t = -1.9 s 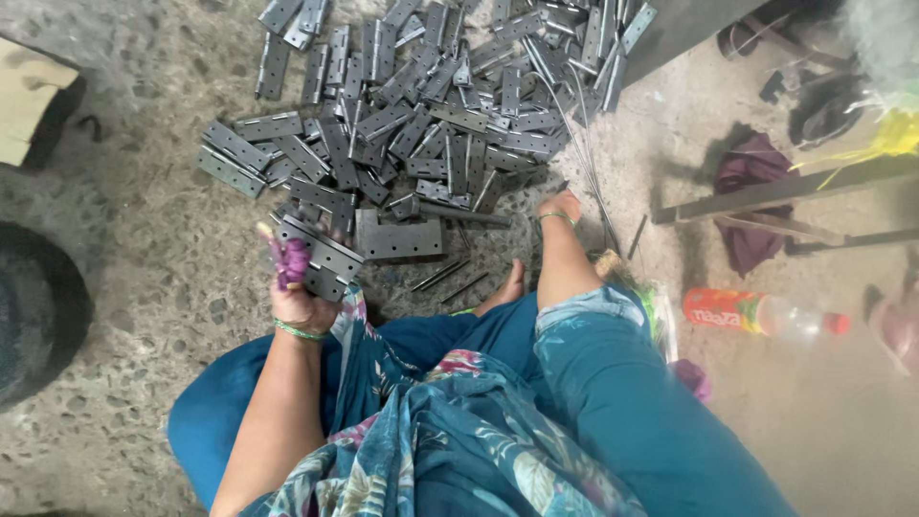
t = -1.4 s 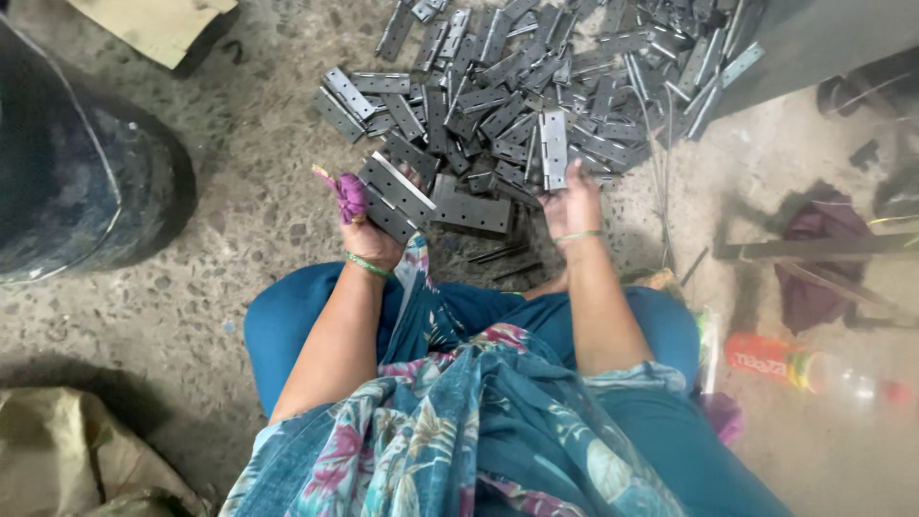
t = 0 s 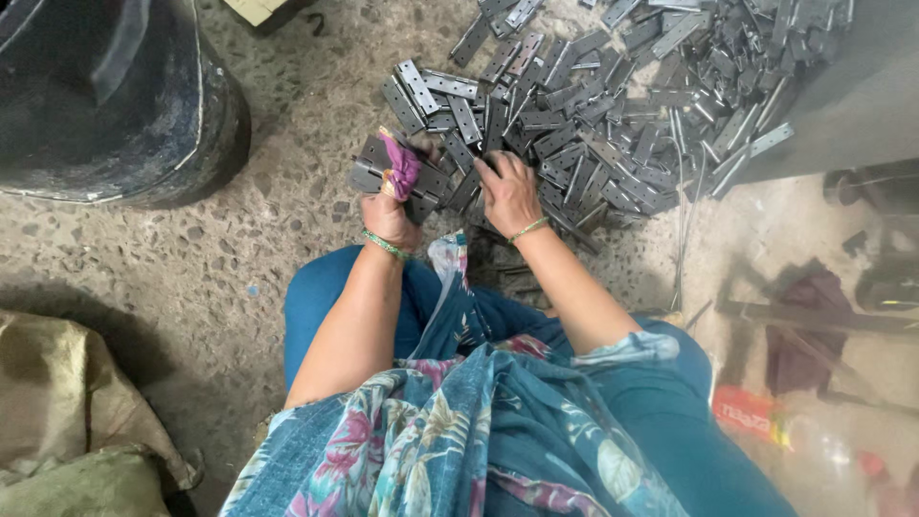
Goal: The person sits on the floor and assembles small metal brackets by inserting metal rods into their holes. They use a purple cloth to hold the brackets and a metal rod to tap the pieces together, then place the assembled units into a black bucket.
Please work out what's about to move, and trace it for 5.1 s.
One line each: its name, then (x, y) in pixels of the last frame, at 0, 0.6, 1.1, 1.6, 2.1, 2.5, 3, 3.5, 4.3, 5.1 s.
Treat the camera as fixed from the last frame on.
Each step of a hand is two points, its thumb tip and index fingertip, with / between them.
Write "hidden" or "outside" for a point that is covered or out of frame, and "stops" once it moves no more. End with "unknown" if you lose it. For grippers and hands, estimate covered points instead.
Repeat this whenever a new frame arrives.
stack of metal hinges: (402, 175) (399, 174) (426, 169) (443, 174) (457, 173) (460, 185) (458, 185) (412, 178) (385, 165) (402, 180)
metal hinge: hidden hidden (499, 157) (492, 207) (501, 205) (507, 210) (511, 211) (428, 169) hidden hidden
metal hinge: hidden hidden hidden hidden hidden hidden hidden hidden (450, 168) (525, 200)
left hand: (413, 168)/(411, 147) (399, 162)/(398, 148) (448, 176)/(437, 159) (465, 196)/(449, 170) (473, 206)/(464, 178) (483, 217)/(470, 181) (476, 212)/(472, 186) (398, 158)/(405, 144) (364, 150)/(385, 126) (389, 160)/(399, 144)
right hand: (484, 183)/(476, 158) (486, 191)/(475, 182) (500, 172)/(506, 160) (488, 217)/(491, 192) (514, 205)/(513, 203) (525, 207)/(519, 206) (533, 212)/(526, 213) (440, 212)/(441, 183) (431, 181)/(441, 170) (526, 219)/(519, 216)

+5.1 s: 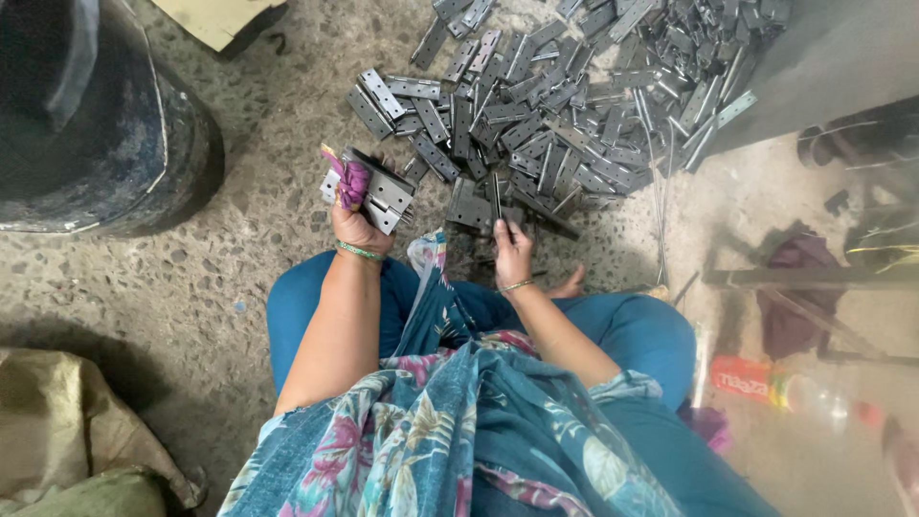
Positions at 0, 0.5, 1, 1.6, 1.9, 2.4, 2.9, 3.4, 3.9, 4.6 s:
stack of metal hinges: (370, 190) (382, 191) (397, 192) (411, 188) (413, 192) (417, 195) (421, 201) (422, 211) (394, 208) (386, 205)
metal hinge: (497, 198) (489, 209) (475, 182) (456, 202) (456, 209) (455, 199) (476, 218) (488, 183) (407, 196) hidden
left hand: (355, 172)/(365, 155) (366, 164)/(377, 155) (402, 183)/(403, 165) (428, 195)/(419, 174) (430, 195)/(419, 173) (431, 203)/(424, 182) (446, 211)/(432, 186) (397, 194)/(420, 184) (388, 198)/(392, 190) (364, 190)/(382, 189)
right hand: (499, 216)/(494, 215) (491, 209)/(486, 221) (485, 199)/(483, 192) (457, 217)/(464, 196) (466, 213)/(468, 202) (472, 222)/(476, 206) (491, 202)/(484, 204) (512, 193)/(509, 191) (497, 202)/(501, 192) (591, 216)/(597, 200)

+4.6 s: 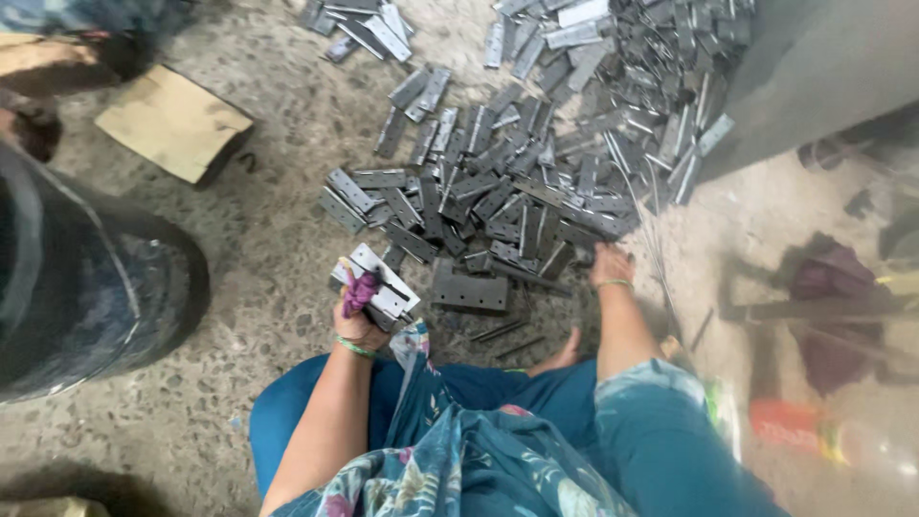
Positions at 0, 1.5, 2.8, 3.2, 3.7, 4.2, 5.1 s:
stack of metal hinges: (376, 286) (396, 280) (380, 291) (371, 295) (369, 293) (379, 286) (380, 275)
metal hinge: hidden (433, 278) (390, 280) hidden hidden hidden hidden
metal hinge: hidden hidden hidden (572, 236) (567, 241) (490, 254) (472, 268)
left hand: (352, 275)/(370, 270) (410, 279)/(405, 258) (354, 284)/(372, 274) (341, 285)/(363, 275) (352, 284)/(363, 274) (366, 276)/(372, 262) (353, 262)/(361, 250)
right hand: (592, 257)/(595, 239) (445, 285)/(443, 268) (472, 273)/(473, 254) (579, 261)/(594, 221) (565, 261)/(577, 242) (492, 266)/(492, 256) (480, 268)/(470, 276)

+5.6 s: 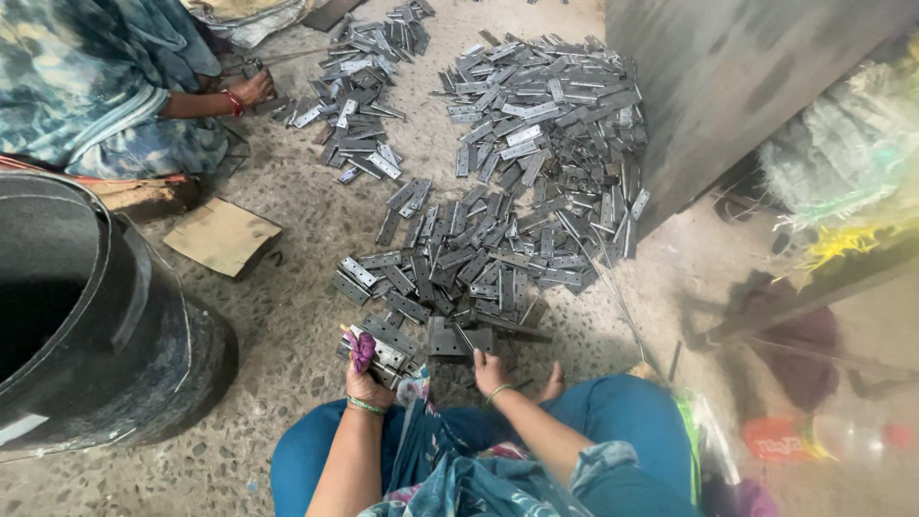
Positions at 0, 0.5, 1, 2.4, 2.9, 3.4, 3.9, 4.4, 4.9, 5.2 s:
stack of metal hinges: (379, 352) (382, 349) (401, 350) (386, 359) (385, 360) (385, 358) (398, 346) (399, 340) (403, 336) (403, 333)
metal hinge: (465, 339) (457, 335) (450, 316) (479, 324) (470, 333) (467, 355) (435, 347) (440, 340) (428, 331) (428, 335)
left hand: (368, 341)/(370, 334) (369, 343)/(371, 332) (388, 349)/(400, 337) (383, 358)/(384, 349) (379, 359)/(379, 350) (386, 354)/(387, 346) (412, 349)/(408, 333) (411, 342)/(404, 331) (413, 343)/(408, 328) (408, 335)/(407, 328)
right hand: (468, 339)/(467, 349) (468, 341)/(467, 344) (464, 334)/(459, 335) (485, 341)/(481, 340) (479, 348)/(475, 351) (469, 359)/(470, 364) (448, 359)/(444, 341) (454, 348)/(452, 340) (451, 349)/(444, 333) (451, 347)/(442, 335)

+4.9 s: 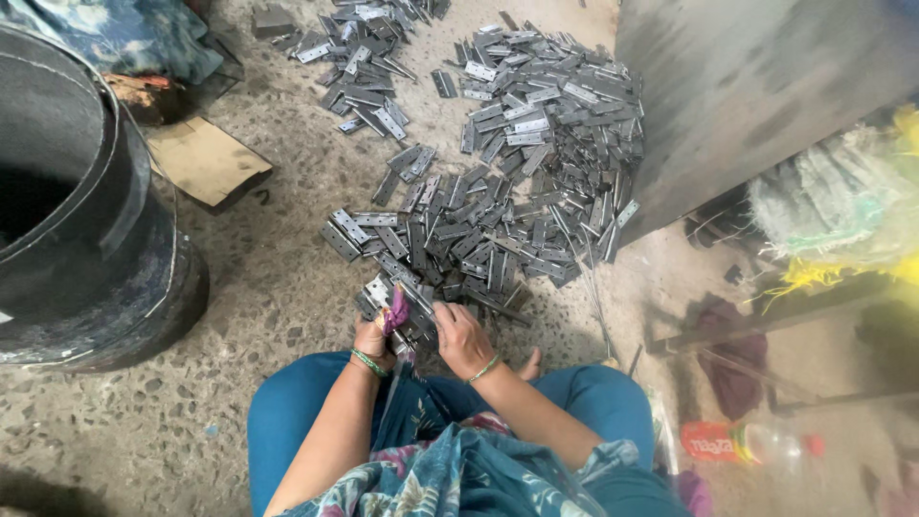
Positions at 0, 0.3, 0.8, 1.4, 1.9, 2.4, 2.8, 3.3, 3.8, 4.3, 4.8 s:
stack of metal hinges: (388, 302) (389, 299) (386, 300) (401, 303) (394, 309) (411, 318) (456, 328) (440, 324) stops
thick metal tapping rod: (495, 306) (495, 306) (495, 306) (495, 306) (495, 306) (495, 306) (495, 306) (495, 306) (488, 307) (478, 310) (459, 305)
metal hinge: (419, 300) (419, 304) (428, 303) (442, 317) (443, 271) (440, 318) hidden hidden hidden hidden hidden
left hand: (397, 310)/(392, 295) (394, 301)/(392, 294) (400, 300)/(389, 292) (416, 312)/(376, 300) (365, 296)/(392, 291) (417, 322)/(417, 312) (472, 337)/(453, 315) (451, 334)/(441, 308) (450, 335)/(444, 309) stops
right hand: (439, 321)/(435, 304) (439, 319)/(433, 306) (441, 297)/(444, 297) (445, 300)/(438, 305) (469, 287)/(471, 284) (434, 340)/(445, 294) (460, 359)/(461, 328) (450, 340)/(450, 303) (508, 335)/(511, 310) (487, 328)/(492, 320) (478, 336)/(479, 342)

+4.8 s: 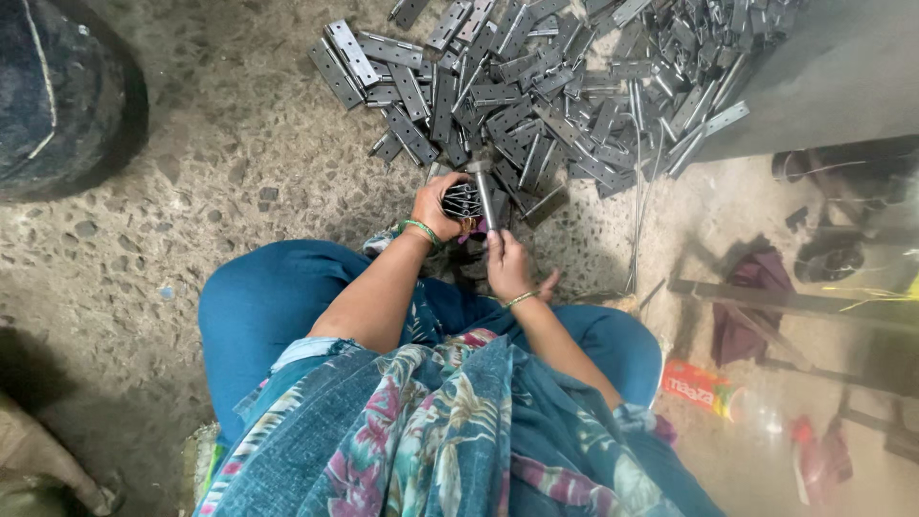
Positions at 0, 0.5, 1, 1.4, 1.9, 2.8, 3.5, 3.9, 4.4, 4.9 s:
stack of metal hinges: (462, 201) (465, 201) (464, 199) (461, 201) (463, 199) (466, 201) (461, 203) (400, 162) outside hidden
thick metal tapping rod: (487, 198) (483, 197) (477, 198) (466, 208) (483, 191) (518, 185) (522, 182) (501, 183) hidden hidden
left hand: (472, 217)/(470, 183) (473, 220)/(471, 181) (470, 216)/(468, 179) (470, 219)/(465, 183) (471, 216)/(467, 178) (467, 218)/(468, 184) (468, 212)/(465, 182) (422, 167)/(411, 149) outside unknown
right hand: (497, 227)/(496, 233) (494, 221)/(485, 235) (493, 230)/(477, 246) (485, 229)/(471, 248) (496, 238)/(483, 250) (515, 230)/(498, 242) (513, 215)/(524, 221) (498, 199)/(516, 183) (474, 180)/(485, 161) (482, 184)/(495, 164)

